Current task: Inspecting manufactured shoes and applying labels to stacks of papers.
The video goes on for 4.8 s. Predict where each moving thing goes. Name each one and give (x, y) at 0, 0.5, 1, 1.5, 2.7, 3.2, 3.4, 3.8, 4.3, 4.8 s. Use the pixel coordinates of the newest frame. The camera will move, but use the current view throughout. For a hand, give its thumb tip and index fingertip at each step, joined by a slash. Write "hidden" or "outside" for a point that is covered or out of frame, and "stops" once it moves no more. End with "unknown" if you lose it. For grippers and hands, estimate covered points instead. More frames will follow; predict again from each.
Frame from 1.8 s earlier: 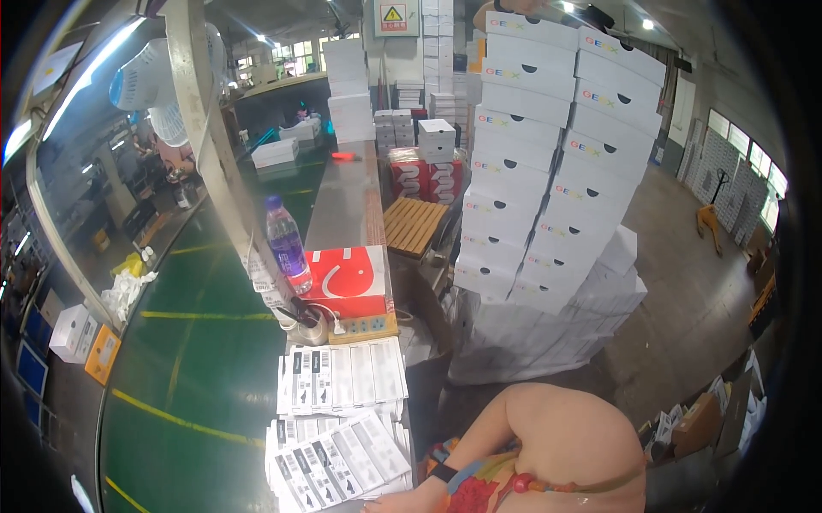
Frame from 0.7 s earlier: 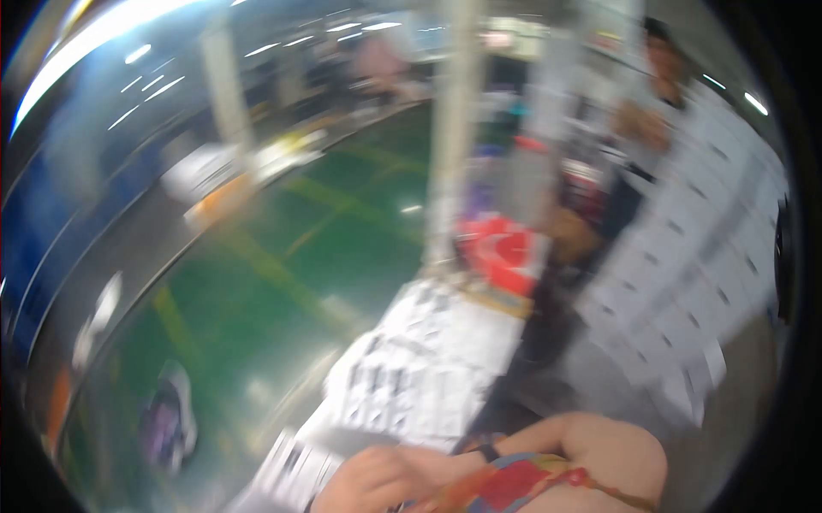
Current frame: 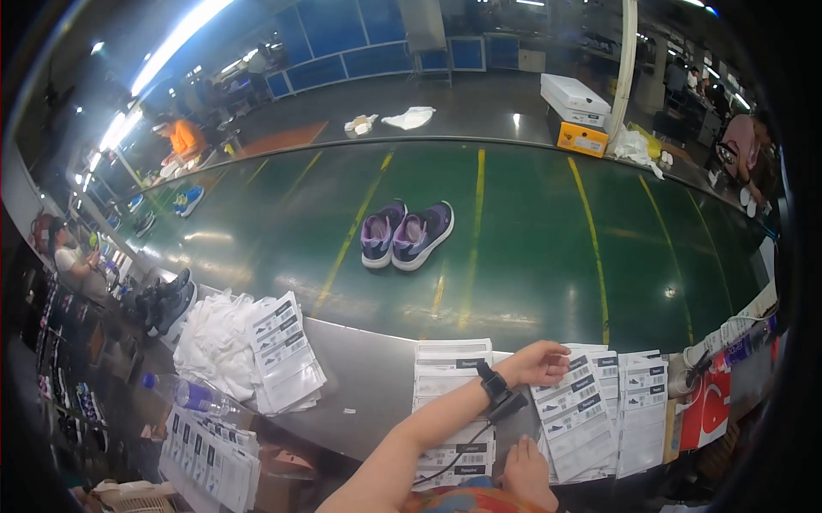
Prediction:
purple and navy sneaker: (380, 235) (380, 235) (380, 235) (380, 235) (380, 235) (380, 235) (380, 235) (433, 223) (448, 259) (458, 406)
purple and navy sneaker: (423, 236) (423, 236) (423, 236) (423, 236) (423, 236) (423, 236) (423, 236) (470, 235) (468, 279) (513, 402)
left hand: (564, 346)/(567, 354) (565, 345)/(568, 352) (564, 350)/(567, 357) (549, 346)/(550, 350) (545, 340)/(545, 343) (556, 354)/(555, 357) (534, 339)/(539, 316) (448, 271)/(442, 238) (450, 295)/(443, 292) (442, 458)/(440, 445)
right hand: (504, 472)/(515, 446) (509, 469)/(518, 445) (505, 470)/(515, 450) (488, 459)/(501, 442) (471, 446)/(486, 438) (479, 454)/(494, 442) (489, 466)/(503, 448) (498, 465)/(509, 446) (492, 482)/(507, 448) (509, 457)/(539, 415)

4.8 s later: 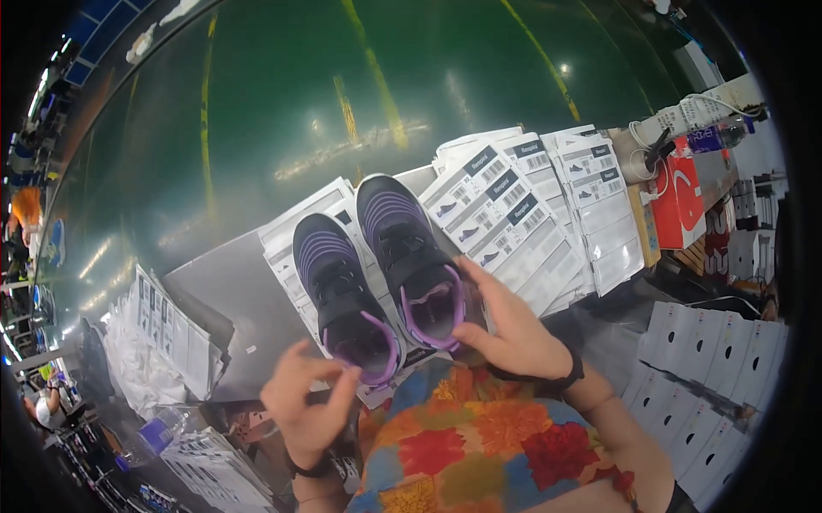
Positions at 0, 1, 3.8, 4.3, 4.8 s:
purple and navy sneaker: (343, 299) (341, 303) (388, 83) stops
purple and navy sneaker: (414, 263) (421, 304) (406, 97) stops
left hand: (364, 374)/(349, 363) (315, 261)/(312, 269) (325, 164)/(317, 133) (458, 241)/(478, 205) (450, 246)/(474, 210)
right hand: (447, 339)/(464, 258) (382, 242)/(387, 242) (505, 162)/(496, 150) (485, 275)/(493, 263) (485, 277)/(489, 269)

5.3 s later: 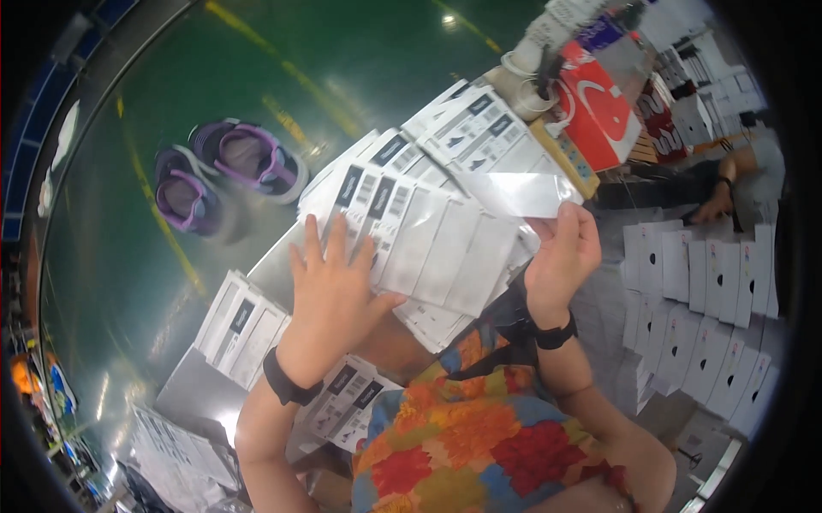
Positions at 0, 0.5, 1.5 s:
purple and navy sneaker: (186, 192) (186, 192) (195, 159)
purple and navy sneaker: (250, 160) (250, 160) (271, 133)
white barcode sticker label: (519, 195) (494, 262) hidden
left hand: (391, 297)/(364, 243) (353, 285)/(355, 249) (287, 172)/(265, 135)
right hand: (565, 209)/(556, 205) (494, 277)/(542, 193) unknown

